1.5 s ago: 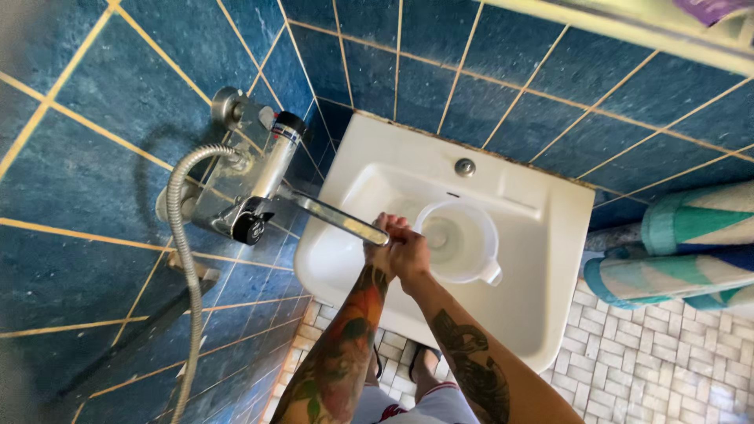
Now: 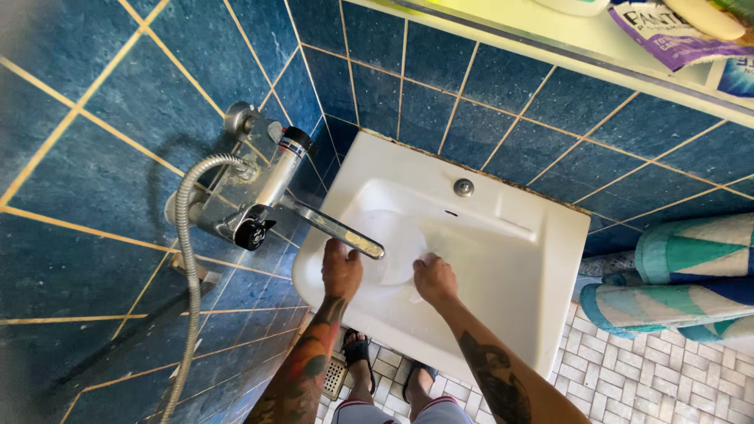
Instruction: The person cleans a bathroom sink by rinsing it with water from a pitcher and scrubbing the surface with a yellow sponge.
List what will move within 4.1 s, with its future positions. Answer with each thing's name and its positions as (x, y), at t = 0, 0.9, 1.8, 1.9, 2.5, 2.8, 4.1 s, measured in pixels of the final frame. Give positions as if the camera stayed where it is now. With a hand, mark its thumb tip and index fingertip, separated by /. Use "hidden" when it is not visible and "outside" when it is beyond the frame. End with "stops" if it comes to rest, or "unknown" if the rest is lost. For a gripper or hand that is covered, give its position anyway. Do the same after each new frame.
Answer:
translucent plastic pitcher: (386, 246) (389, 263) (401, 271) (404, 268) (500, 171) (413, 245) (429, 244)
left hand: (354, 249)/(347, 237) (360, 243)/(345, 231) (365, 239)/(362, 232) (363, 241)/(365, 233) (381, 228)/(386, 227) (372, 237)/(371, 237) (352, 219)/(351, 195)
right hand: (418, 263)/(424, 268) (422, 255)/(426, 271) (403, 281)/(426, 242) (404, 276)/(431, 236) (439, 182)/(441, 160) (420, 238)/(434, 208) (388, 221)/(361, 211)

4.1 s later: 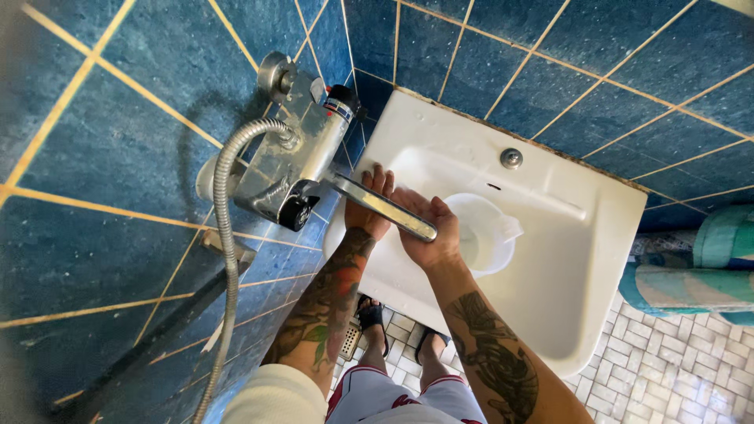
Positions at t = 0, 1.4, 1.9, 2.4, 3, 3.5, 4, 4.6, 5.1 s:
long chrome faucet spout: (381, 206) (381, 206) (393, 177) (399, 152) stops
left hand: (389, 197)/(389, 170) (396, 192)/(394, 183) (377, 178)/(394, 167) (399, 157)/(398, 147) (470, 163)/(474, 134) (464, 165)/(466, 136) (419, 169)/(427, 171) (424, 155)/(425, 152) (414, 158)/(416, 128)
right hand: (434, 201)/(404, 189) (445, 222)/(424, 208) (450, 185)/(435, 171) (445, 163)/(443, 160) (459, 168)/(453, 163) (455, 163)/(446, 159) (472, 183)/(464, 179) (436, 165)/(443, 162) (449, 121)/(430, 111)

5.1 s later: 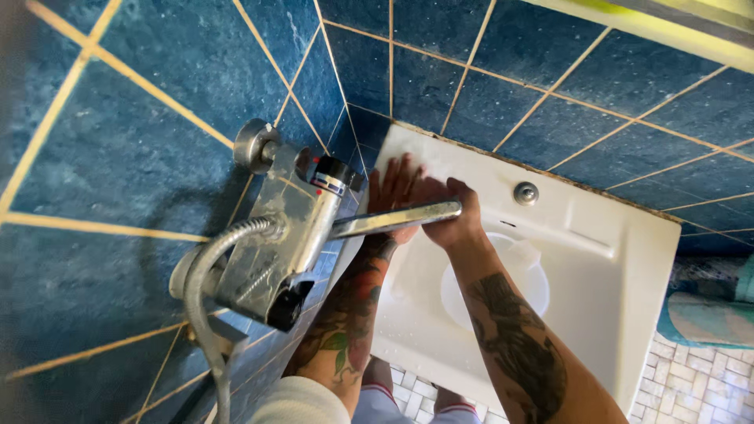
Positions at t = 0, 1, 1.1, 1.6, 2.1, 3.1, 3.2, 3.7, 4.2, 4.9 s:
translucent plastic pitcher: (501, 277) (501, 277) (501, 277) (501, 277) (501, 277) (501, 277) (501, 277) (451, 276) (421, 285) (438, 295)
long chrome faucet spout: (395, 219) (394, 216) (395, 229) (350, 293) (339, 309) (349, 324) (358, 313) (386, 294) stops
left hand: (414, 198)/(414, 166) (389, 229)/(377, 198) (387, 239)/(370, 209) (400, 304)/(390, 283) (374, 306)/(365, 290) (342, 333)/(392, 294) (357, 322)/(412, 279) (402, 284)/(392, 267) (401, 329)/(416, 304) (387, 254)/(407, 253)
right hand: (450, 165)/(429, 158) (442, 183)/(415, 189) (435, 200)/(408, 208) (388, 304)/(371, 316) (364, 334)/(345, 338) (423, 327)/(399, 316) (459, 322)/(431, 316) (437, 315)/(431, 312) (434, 316)/(421, 319) (491, 297)/(489, 279)

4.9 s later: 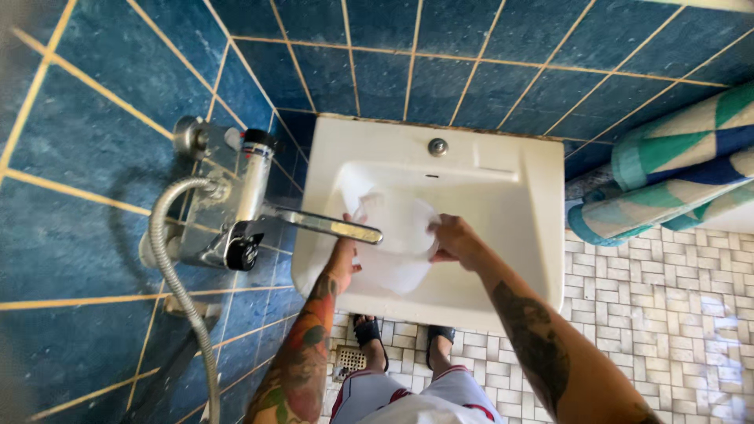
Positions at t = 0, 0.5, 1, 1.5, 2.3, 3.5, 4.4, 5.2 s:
translucent plastic pitcher: (395, 239) (500, 164) (413, 230) (387, 217) (405, 241) (396, 245) (610, 172) (485, 208)
left hand: (343, 217)/(366, 218) (446, 180)/(489, 193) (348, 225)/(374, 225) (346, 235)/(366, 236) (372, 233)/(370, 218) (354, 247)/(355, 245) (563, 271)/(560, 233) (396, 257)/(379, 237)
right hand: (432, 222)/(432, 214) (508, 158)/(543, 129) (429, 251)/(451, 195) (361, 232)/(377, 192) (418, 260)/(428, 253) (413, 272)/(430, 244) (599, 207)/(599, 192) (502, 261)/(526, 217)

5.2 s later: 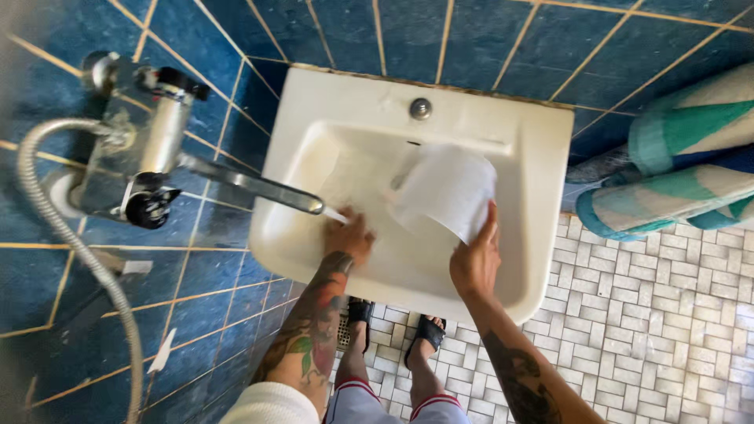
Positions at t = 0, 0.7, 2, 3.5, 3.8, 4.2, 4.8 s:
translucent plastic pitcher: (445, 191) (417, 206) (378, 101) (399, 187) (358, 197) (416, 194) (662, 122)
left hand: (365, 239)/(350, 218) (339, 224)/(336, 211) (330, 158)/(325, 140) (351, 225)/(353, 224) (322, 210)/(313, 194) (343, 187)/(363, 189) (524, 149)/(532, 155)
right hand: (462, 250)/(489, 202) (408, 254)/(448, 233) (368, 173)/(412, 145) (385, 240)/(425, 216) (364, 242)/(404, 216) (397, 240)/(401, 227) (568, 173)/(649, 193)

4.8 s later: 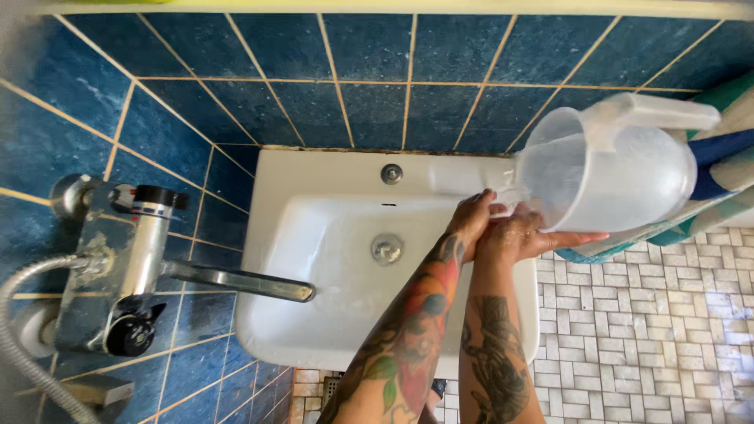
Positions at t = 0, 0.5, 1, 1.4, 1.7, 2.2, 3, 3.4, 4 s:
translucent plastic pitcher: (607, 168) (556, 160) (376, 250) (345, 252) (311, 259) (392, 288) (486, 340) (377, 257) (312, 262)
left hand: (490, 193)/(499, 197) (482, 185)/(488, 182) (349, 262)/(338, 247) (324, 275)/(327, 270) (318, 272)/(317, 279) (324, 289)/(329, 286) (469, 332)/(470, 326) (325, 316)/(319, 295) (355, 324)/(355, 315)
right hand: (533, 217)/(607, 234) (535, 213)/(572, 208) (403, 297)/(430, 265) (385, 292)/(402, 254) (339, 294)/(346, 277) (376, 310)/(393, 287) (502, 322)/(501, 307) (394, 286)/(399, 281) (356, 310)/(366, 280)

